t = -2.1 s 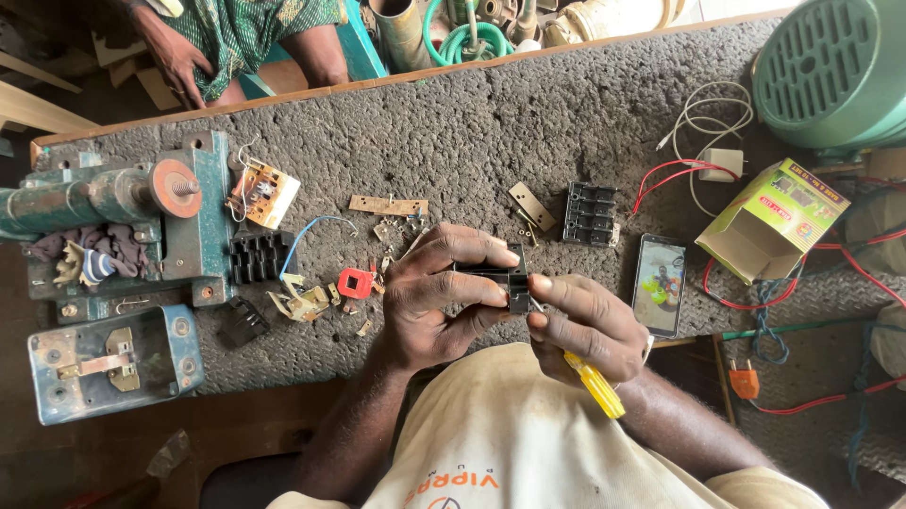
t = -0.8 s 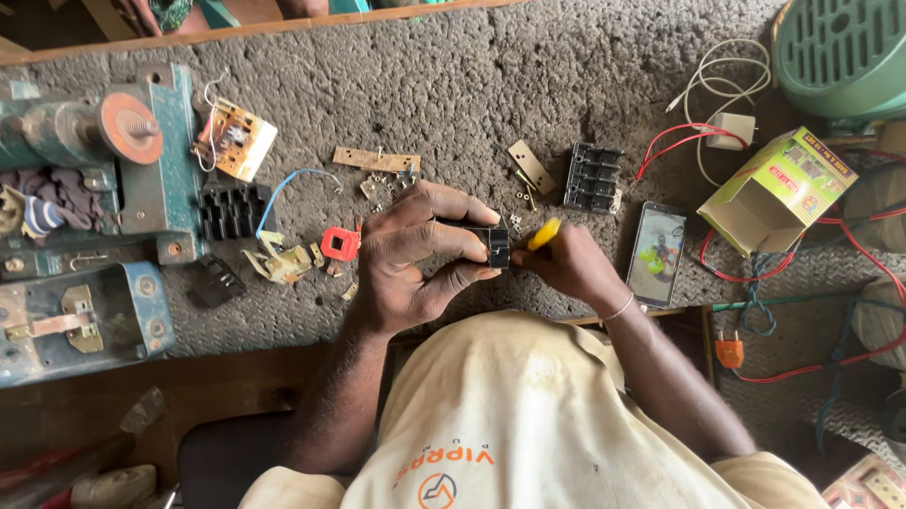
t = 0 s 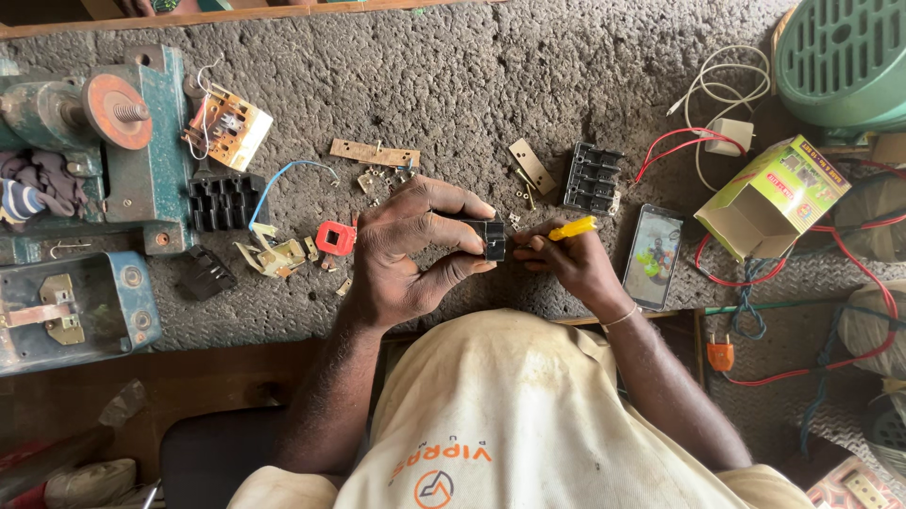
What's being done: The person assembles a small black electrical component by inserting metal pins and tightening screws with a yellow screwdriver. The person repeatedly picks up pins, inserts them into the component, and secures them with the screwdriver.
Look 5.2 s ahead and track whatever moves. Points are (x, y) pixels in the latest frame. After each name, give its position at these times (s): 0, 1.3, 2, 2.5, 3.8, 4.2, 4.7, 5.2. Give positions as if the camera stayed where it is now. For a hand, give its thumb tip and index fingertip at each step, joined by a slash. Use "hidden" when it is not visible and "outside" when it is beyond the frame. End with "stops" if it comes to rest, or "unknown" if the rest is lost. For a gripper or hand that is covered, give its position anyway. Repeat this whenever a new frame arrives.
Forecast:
black plastic electrical contact block: (488, 239) (494, 251) (499, 259) (502, 264) (508, 262) stops
yellow-handled screwdriver: (561, 233) (545, 209) stops
left hand: (496, 262)/(478, 246) (515, 284)/(487, 266) (513, 294)/(490, 274) (519, 301)/(491, 275) (522, 304)/(499, 280) (522, 304)/(499, 280) (531, 310)/(506, 285) (533, 309)/(506, 283)
right hand: (534, 241)/(524, 236) (518, 256)/(524, 250) (548, 270)/(552, 256) (543, 278)/(548, 264) (540, 278)/(552, 265) (533, 276)/(554, 268) (548, 257)/(557, 264) (542, 268)/(560, 267)

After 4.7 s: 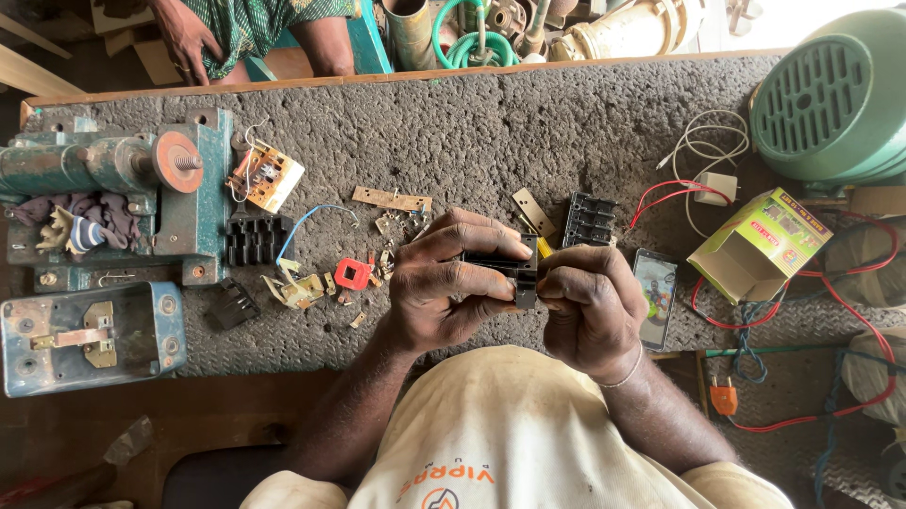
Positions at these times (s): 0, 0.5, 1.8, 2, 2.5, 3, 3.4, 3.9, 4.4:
left hand: (528, 312)/(506, 291) (529, 312)/(506, 290) (505, 265)/(499, 245) (507, 271)/(506, 252) (511, 277)/(507, 266) (510, 300)/(510, 282) (509, 307)/(506, 291) (501, 290)/(491, 270) (503, 296)/(490, 276)
right hand: (543, 272)/(550, 278) (538, 280)/(553, 279) (530, 266)/(513, 251) (529, 265)/(511, 254) (532, 276)/(524, 266) (530, 297)/(532, 292) (533, 310)/(547, 307) (547, 289)/(543, 278) (541, 289)/(536, 275)

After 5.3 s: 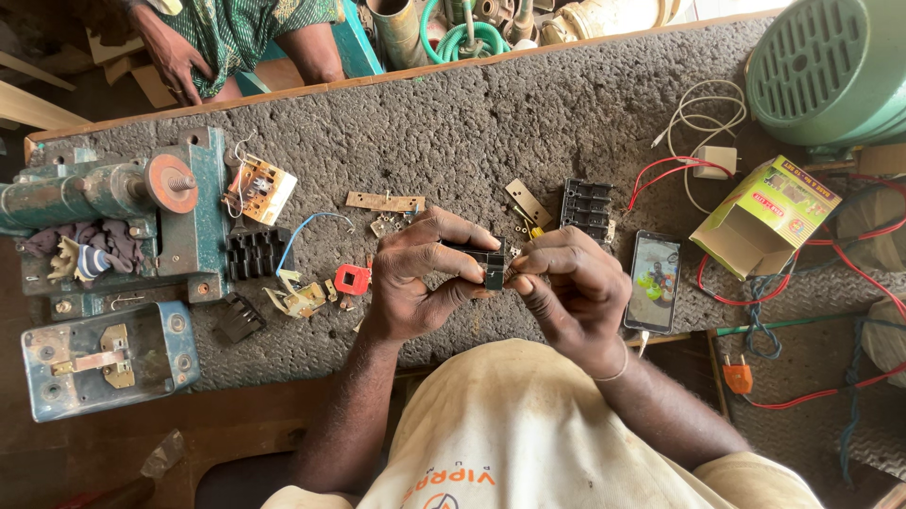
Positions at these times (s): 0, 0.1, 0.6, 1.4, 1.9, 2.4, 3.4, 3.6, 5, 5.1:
black plastic electrical contact block: (486, 264) (486, 264) (490, 266) (497, 274) (502, 292) (507, 311) (502, 307) (457, 271) (439, 306) (445, 308)
small metal pin with spring: (510, 274) (511, 273) (516, 272) (521, 271) hidden hidden hidden hidden hidden (554, 324)
left hand: (495, 295)/(479, 273) (496, 293)/(481, 274) (506, 294)/(486, 276) (505, 301)/(491, 289) (502, 322)/(499, 303) (498, 338)/(499, 318) (489, 330)/(485, 311) (464, 290)/(452, 276) (453, 345)/(433, 333) (454, 354)/(432, 338)
right hand: (517, 276)/(527, 270) (517, 275)/(530, 268) (520, 275)/(536, 270) (526, 278)/(531, 266) (519, 283)/(506, 268) (518, 305)/(513, 295) (527, 291)/(529, 287) (531, 257)/(531, 251) (549, 265)/(546, 263) (572, 309)/(570, 292)

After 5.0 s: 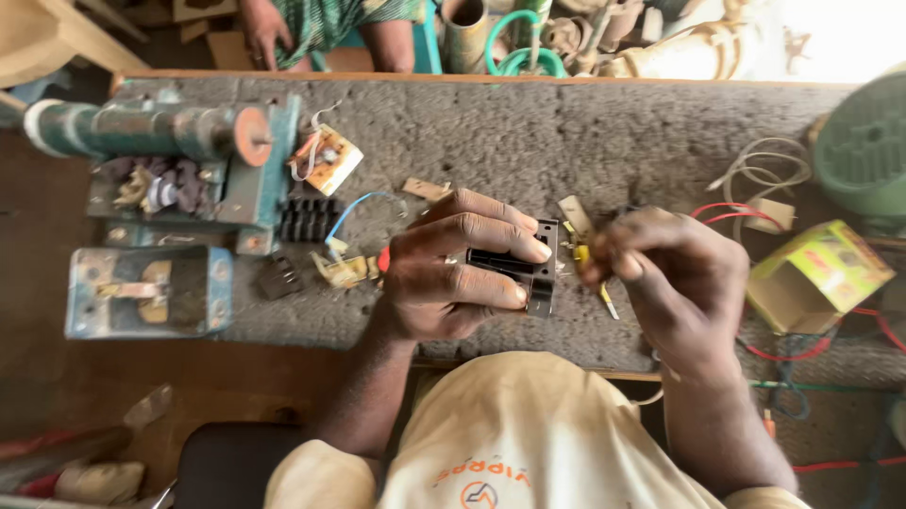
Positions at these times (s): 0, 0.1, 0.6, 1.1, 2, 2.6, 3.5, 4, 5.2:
black plastic electrical contact block: (524, 269) (538, 266) (563, 282) (577, 335) (578, 293) (588, 281) (589, 284) (594, 278) (578, 278)
small metal pin with spring: hidden (628, 302) (625, 335) (621, 374) (620, 346) (617, 348) hidden hidden hidden
left hand: (531, 307)/(515, 292) (538, 311)/(521, 291) (553, 324)/(532, 314) (533, 386)/(525, 367) (535, 349)/(528, 317) (546, 343)/(534, 307) (575, 344)/(560, 323) (582, 334)/(571, 314) (585, 318)/(568, 306)
right hand: (619, 255)/(614, 254) (650, 288)/(647, 275) (622, 326)/(636, 312) (637, 395)/(655, 380) (644, 354)/(650, 341) (610, 353)/(644, 346) (622, 353)/(641, 348) (611, 341)/(629, 324) (598, 312)/(613, 309)

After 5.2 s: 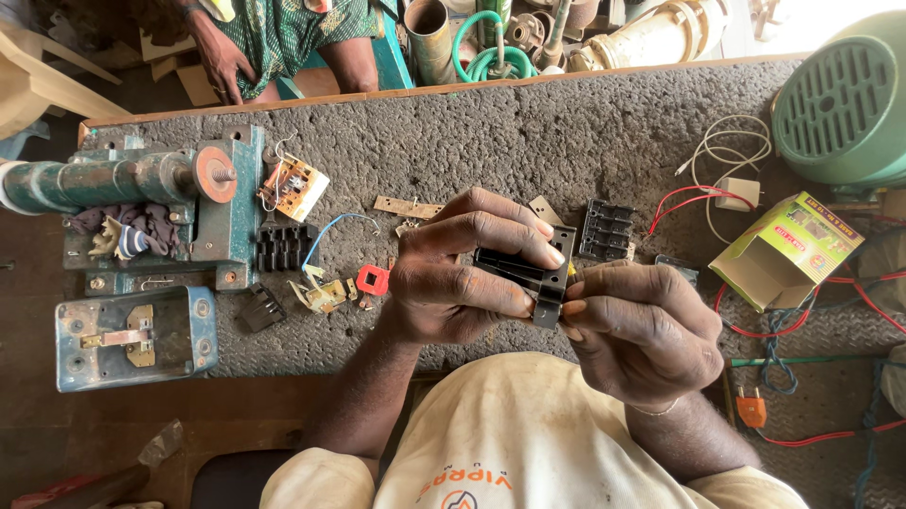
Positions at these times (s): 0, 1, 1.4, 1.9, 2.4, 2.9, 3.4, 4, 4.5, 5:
black plastic electrical contact block: (532, 274) (536, 275) (535, 277) (535, 276) (535, 275) (534, 280) (553, 270) (541, 262) (484, 255) (507, 265)
yellow-handled screwdriver: (571, 267) (571, 267) (571, 267) (571, 267) (571, 267) (571, 267) (571, 267) (565, 257) (562, 252) (617, 269)
left hand: (542, 313)/(525, 303) (541, 315)/(522, 302) (543, 319)/(525, 301) (539, 316)/(524, 301) (542, 317)/(520, 301) (539, 329)/(515, 306) (540, 273)/(544, 256) (537, 277)/(527, 262) (487, 275)/(476, 261) (497, 283)/(486, 260)
right hand: (561, 305)/(577, 301) (566, 315)/(574, 306) (564, 313)/(576, 307) (569, 321)/(576, 302) (561, 334)/(571, 302) (574, 331)/(586, 308) (563, 281)/(550, 251) (560, 277)/(550, 258) (569, 281)/(582, 275) (573, 281)/(601, 267)

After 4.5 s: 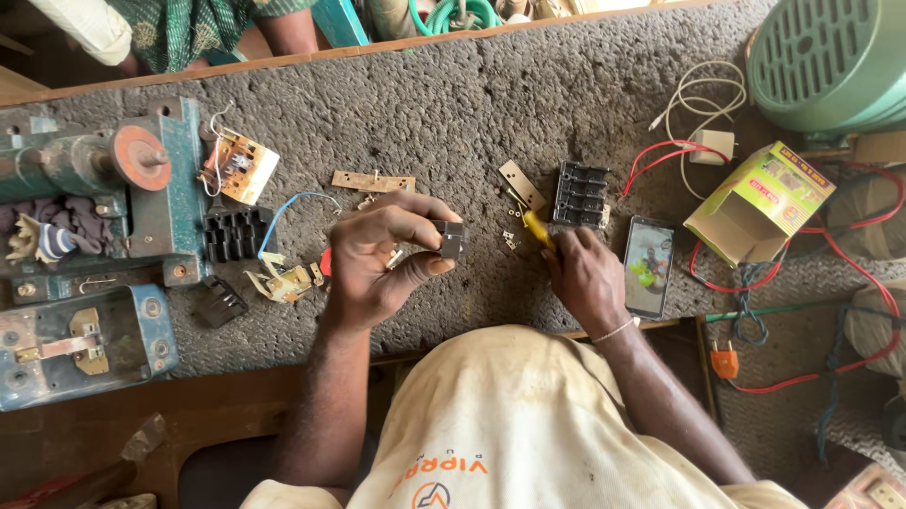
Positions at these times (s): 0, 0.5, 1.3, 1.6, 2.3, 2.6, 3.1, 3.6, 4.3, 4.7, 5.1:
black plastic electrical contact block: (447, 240) (475, 247) (475, 245) (477, 244) (479, 245) (480, 248) (478, 253) (479, 249) (483, 252) (488, 252) (473, 249)
yellow-handled screwdriver: (534, 223) (593, 254) (567, 281) (538, 311) (534, 311) (539, 308) (557, 290) (537, 313) (551, 318) (567, 310) (583, 274)
left hand: (452, 263)/(439, 248) (465, 267)/(452, 243) (477, 270)/(461, 245) (479, 270)/(458, 249) (481, 271)/(461, 251) (482, 272)/(461, 257) (484, 275)/(464, 259) (485, 271)/(466, 257) (489, 275)/(471, 261) (487, 275)/(469, 259) (462, 263)/(447, 249)
right hand: (543, 250)/(556, 242) (545, 261)/(574, 244) (529, 276)/(550, 272) (518, 299)/(527, 305) (516, 298)/(513, 275) (505, 291)/(514, 299) (531, 289)/(541, 286) (498, 302)/(505, 303) (514, 309)/(526, 314) (527, 297)/(536, 301) (557, 274)/(576, 266)

